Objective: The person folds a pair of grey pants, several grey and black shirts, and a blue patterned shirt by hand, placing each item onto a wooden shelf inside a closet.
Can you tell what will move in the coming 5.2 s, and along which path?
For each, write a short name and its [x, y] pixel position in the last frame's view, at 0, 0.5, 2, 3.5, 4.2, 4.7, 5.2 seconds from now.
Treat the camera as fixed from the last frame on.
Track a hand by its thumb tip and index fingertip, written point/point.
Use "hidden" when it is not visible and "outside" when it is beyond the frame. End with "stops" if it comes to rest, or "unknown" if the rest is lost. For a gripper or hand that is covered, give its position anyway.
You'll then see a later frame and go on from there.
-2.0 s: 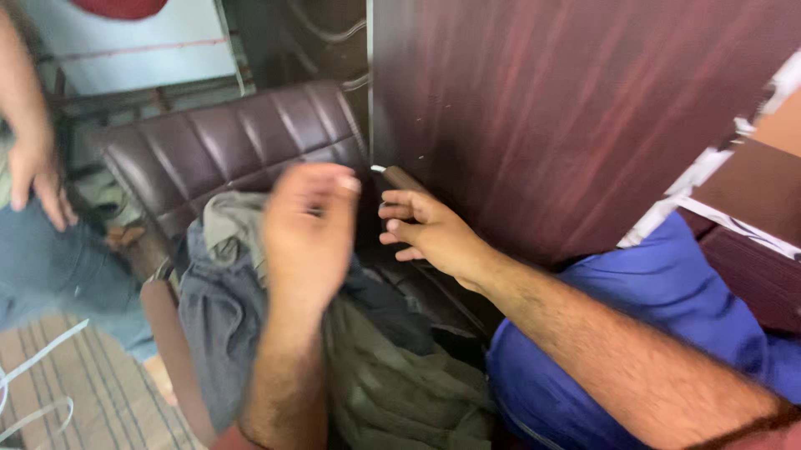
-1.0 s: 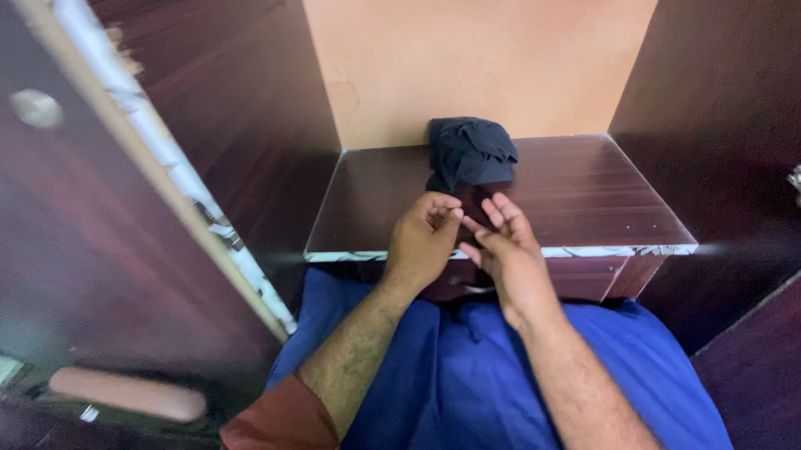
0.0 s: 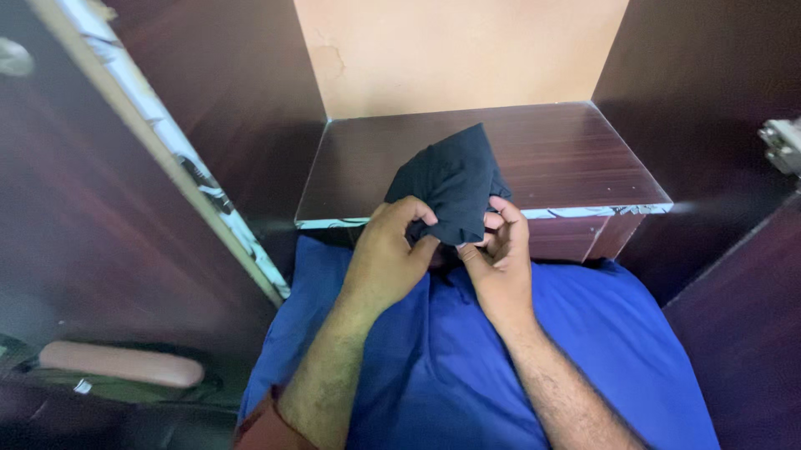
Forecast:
black t-shirt: [451, 181] [443, 279] [414, 382] [454, 351] [441, 278] [485, 282] [479, 271]
left hand: [435, 237]/[428, 219] [411, 290]/[417, 280] [397, 320]/[414, 297] [412, 313]/[423, 290] [342, 192]/[357, 194] [473, 337]/[371, 249] [219, 126]/[232, 81]
right hand: [463, 243]/[488, 204] [449, 297]/[474, 261] [453, 377]/[450, 333] [504, 334]/[492, 317] [554, 186]/[521, 186] [567, 156]/[526, 171] [692, 209]/[690, 162]

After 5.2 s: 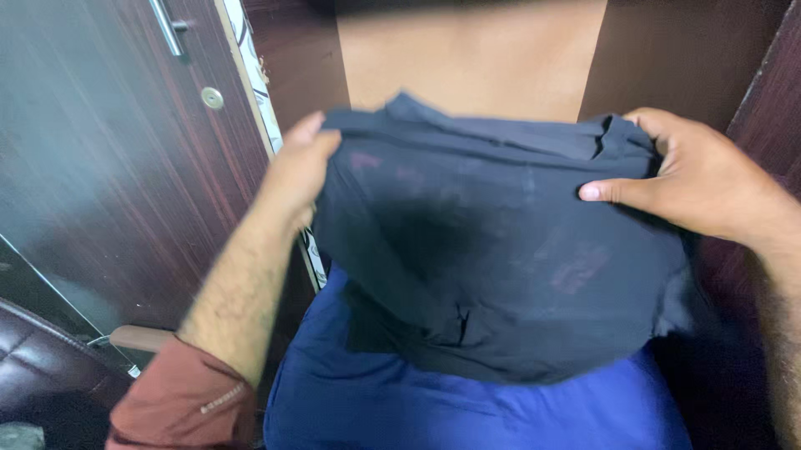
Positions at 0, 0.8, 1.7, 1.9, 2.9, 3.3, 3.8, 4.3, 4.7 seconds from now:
black t-shirt: [488, 238] [476, 255] [449, 265] [442, 264] [449, 258] [464, 247] [449, 255] [471, 228] [439, 228]
left hand: [339, 133]/[341, 114] [356, 156]/[370, 161] [437, 189]/[449, 180] [439, 191]/[463, 194] [444, 204]/[448, 200] [463, 272]/[424, 202] [438, 221]/[436, 225] [434, 232]/[425, 245] [405, 218]/[428, 220]
right hand: [598, 165]/[600, 147] [588, 163]/[579, 173] [482, 243]/[479, 164] [473, 258]/[466, 173] [473, 271]/[474, 175] [488, 205]/[477, 212] [491, 205]/[478, 196] [507, 202]/[474, 214] [469, 214]/[451, 217]

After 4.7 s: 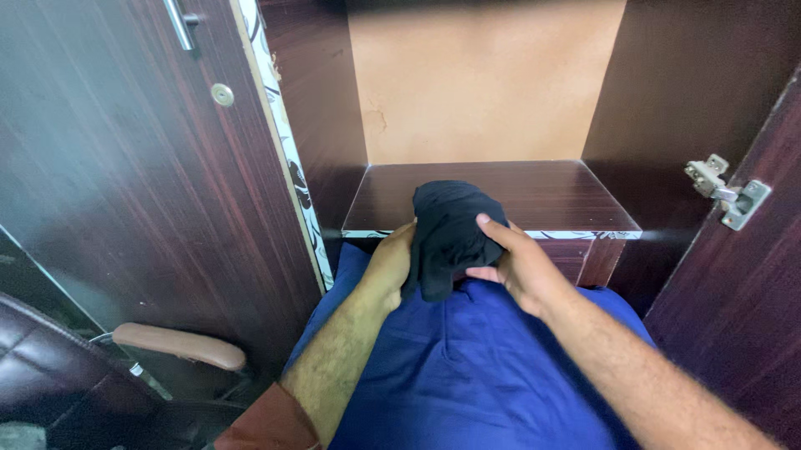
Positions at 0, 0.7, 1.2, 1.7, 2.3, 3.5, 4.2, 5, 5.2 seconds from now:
black t-shirt: [453, 231] [428, 181] [391, 155] [388, 153] [386, 171] stops
light grey-green shirt: hidden hidden hidden hidden hidden outside [3, 397] [462, 242] [461, 282]
left hand: [418, 219]/[442, 222] [408, 190]/[403, 188] [402, 176]/[402, 177] [394, 171]/[391, 173] [396, 206]/[395, 201] outside [55, 389]/[41, 369] [474, 145]/[454, 122] [481, 205]/[425, 179]
right hand: [487, 219]/[467, 220] [443, 184]/[447, 179] [402, 171]/[413, 142] [398, 168]/[414, 145] [408, 208]/[415, 190] outside/[66, 398] [57, 375]/[49, 371] [466, 123]/[466, 116] [470, 188]/[465, 183]

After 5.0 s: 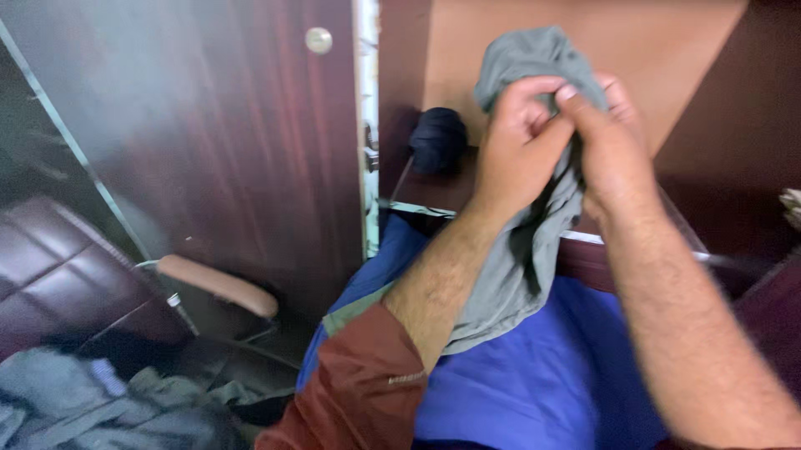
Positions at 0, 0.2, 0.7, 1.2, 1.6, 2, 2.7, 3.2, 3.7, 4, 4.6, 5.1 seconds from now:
light grey-green shirt: [532, 225] [520, 267] [503, 289] [519, 301] [518, 286] [532, 280] [527, 275] [528, 276] [541, 272] [542, 271] [524, 238] [525, 201]
left hand: [566, 120]/[546, 92] [556, 188]/[496, 153] [506, 221]/[491, 198] [546, 279]/[513, 197] [511, 230]/[506, 218] [559, 304]/[538, 212] [542, 247]/[527, 236] [555, 303]/[518, 218] [527, 255]/[507, 230] [544, 313]/[521, 207] [506, 235]/[501, 258] [495, 230]/[482, 213]
right hand: [564, 94]/[563, 86] [549, 167]/[542, 163] [519, 234]/[518, 198] [550, 225]/[544, 207] [537, 278]/[570, 201] [586, 231]/[563, 217] [549, 258]/[577, 208] [591, 245]/[549, 270] [547, 266]/[581, 211] [585, 242]/[579, 219] [512, 273]/[557, 209] [516, 223]/[554, 197]

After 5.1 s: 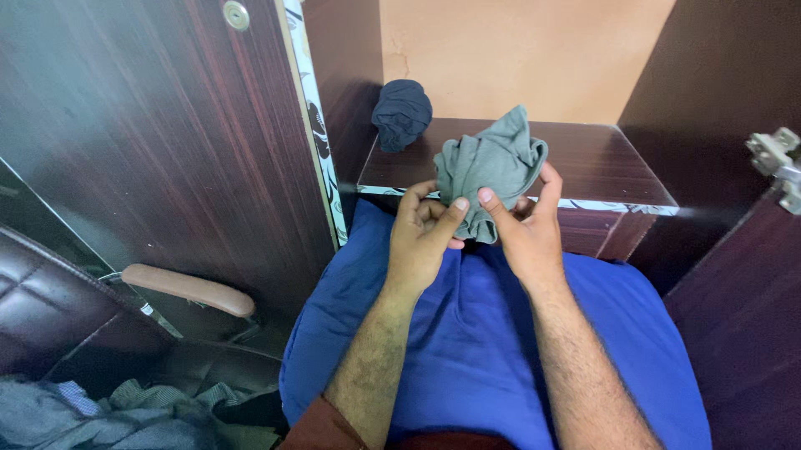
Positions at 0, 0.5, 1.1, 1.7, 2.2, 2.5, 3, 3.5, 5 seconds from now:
light grey-green shirt: [491, 172] [417, 147] [396, 151] stops
dark blue-grey shirt: hidden hidden hidden hidden outside outside outside outside [550, 258]
left hand: [463, 206]/[450, 189] [431, 178]/[405, 163] [437, 175]/[402, 149] [427, 183]/[404, 163] [359, 222]/[346, 204] [230, 264]/[224, 244] outside outside [562, 232]/[532, 163]
right hand: [484, 196]/[520, 166] [434, 161]/[439, 161] [423, 171]/[424, 163] [433, 191]/[431, 177] [370, 224]/[363, 216] [276, 247]/[268, 237] [88, 426]/[69, 410] outside/[20, 448] [576, 226]/[597, 150]

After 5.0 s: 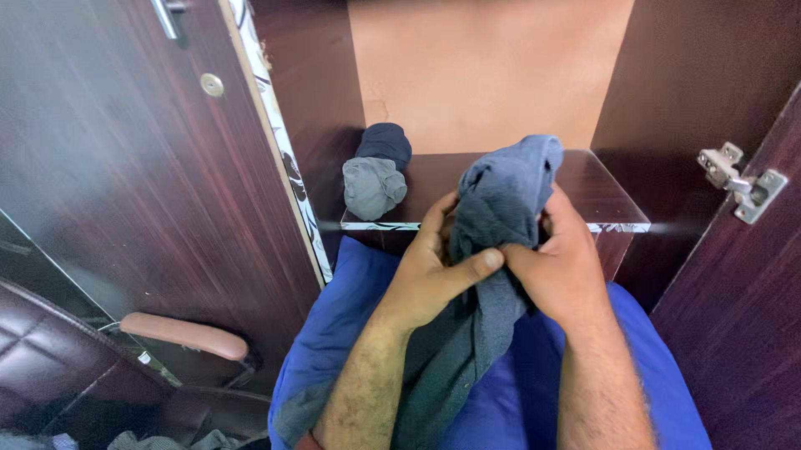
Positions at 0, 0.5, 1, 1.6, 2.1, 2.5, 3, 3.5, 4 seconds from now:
dark blue-grey shirt: [491, 275] [472, 276] [479, 262] [460, 273] [486, 255] [480, 237] [454, 243] [487, 237] [495, 247]
left hand: [488, 251]/[466, 192] [472, 226]/[459, 224] [484, 278]/[465, 210] [465, 219]/[455, 206] [466, 281]/[453, 213] [446, 241]/[442, 233] [421, 223]/[436, 222] [435, 240]/[434, 241] [433, 257]/[429, 238]
right hand: [505, 245]/[513, 179] [482, 261]/[537, 165] [485, 225]/[504, 190] [460, 245]/[492, 186] [532, 202]/[516, 197] [521, 209]/[490, 210] [504, 229]/[488, 223] [525, 218]/[505, 215] [533, 223]/[531, 217]

